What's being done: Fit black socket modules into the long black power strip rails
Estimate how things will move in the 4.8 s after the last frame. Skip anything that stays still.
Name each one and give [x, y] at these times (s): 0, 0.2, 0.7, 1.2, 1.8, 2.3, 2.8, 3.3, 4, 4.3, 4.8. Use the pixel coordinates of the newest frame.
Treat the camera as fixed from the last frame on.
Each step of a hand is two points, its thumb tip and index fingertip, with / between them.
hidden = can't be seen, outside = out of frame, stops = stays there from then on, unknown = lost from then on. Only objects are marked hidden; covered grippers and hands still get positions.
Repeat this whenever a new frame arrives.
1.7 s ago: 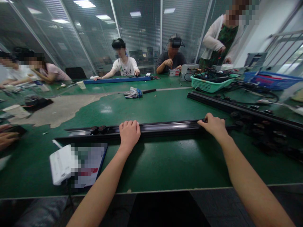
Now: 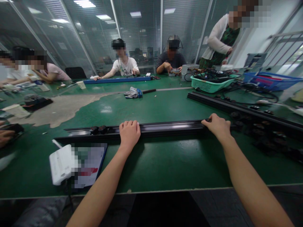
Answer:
black socket module: [209, 120] [211, 120] [211, 120] [214, 120] [213, 120] [215, 119] [216, 121] [216, 121] [218, 121] [219, 121] [221, 121]
right hand: [203, 120]/[209, 121] [205, 120]/[211, 121] [206, 120]/[212, 121] [209, 120]/[215, 121] [209, 119]/[216, 119] [209, 120]/[213, 121] [209, 121]/[215, 121] [208, 121]/[215, 121] [211, 121]/[216, 121] [211, 121]/[216, 121] [213, 121]/[219, 121]

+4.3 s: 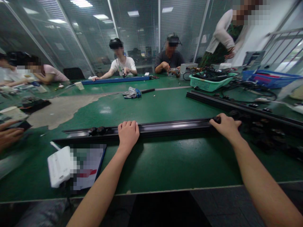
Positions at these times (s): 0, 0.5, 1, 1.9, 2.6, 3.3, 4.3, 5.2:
black socket module: [218, 120] [220, 119] [222, 119] [226, 119] [228, 119] [231, 119] [234, 119] [235, 118]
right hand: [210, 120]/[215, 120] [212, 120]/[218, 120] [216, 119]/[221, 120] [219, 118]/[226, 118] [221, 117]/[228, 118] [225, 117]/[233, 118] [228, 118]/[235, 119] [229, 118]/[236, 118]

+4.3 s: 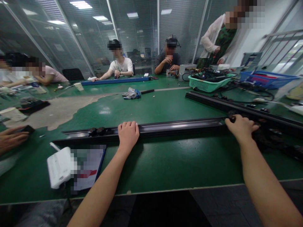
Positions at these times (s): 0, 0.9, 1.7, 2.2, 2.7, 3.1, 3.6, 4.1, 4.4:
black socket module: [233, 119] [234, 118] [234, 118] [244, 119] [250, 123] [245, 127] hidden hidden hidden
left hand: [137, 125]/[137, 127] [137, 125]/[137, 127] [137, 125]/[137, 127] [137, 125]/[137, 127] [137, 125]/[137, 127] [137, 125]/[137, 127] [138, 125]/[137, 124] [134, 124]/[132, 126] [126, 124]/[126, 127]
right hand: [227, 118]/[234, 119] [228, 118]/[234, 118] [228, 118]/[235, 118] [237, 118]/[247, 119] [239, 122]/[254, 125] [235, 128]/[244, 130] unknown

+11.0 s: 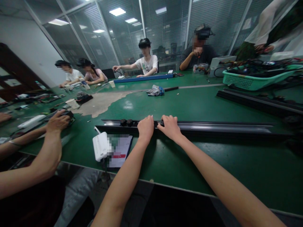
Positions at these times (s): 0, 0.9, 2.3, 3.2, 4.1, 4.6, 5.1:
black socket module: [162, 122] [163, 122] [166, 123] [167, 123] [167, 123] stops

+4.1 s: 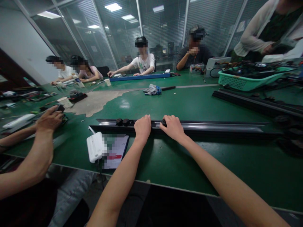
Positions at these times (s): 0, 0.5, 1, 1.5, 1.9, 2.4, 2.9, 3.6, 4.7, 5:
black socket module: [164, 122] [164, 123] [166, 122] [166, 122] [167, 122] [167, 122] [168, 122] [169, 122] stops
right hand: [161, 123]/[164, 122] [161, 123]/[164, 122] [161, 124]/[164, 123] [161, 124]/[165, 123] [162, 124]/[165, 123] [162, 124]/[166, 123] [164, 123]/[166, 123] [164, 125]/[168, 123] [167, 124]/[170, 123] [166, 124]/[170, 123]

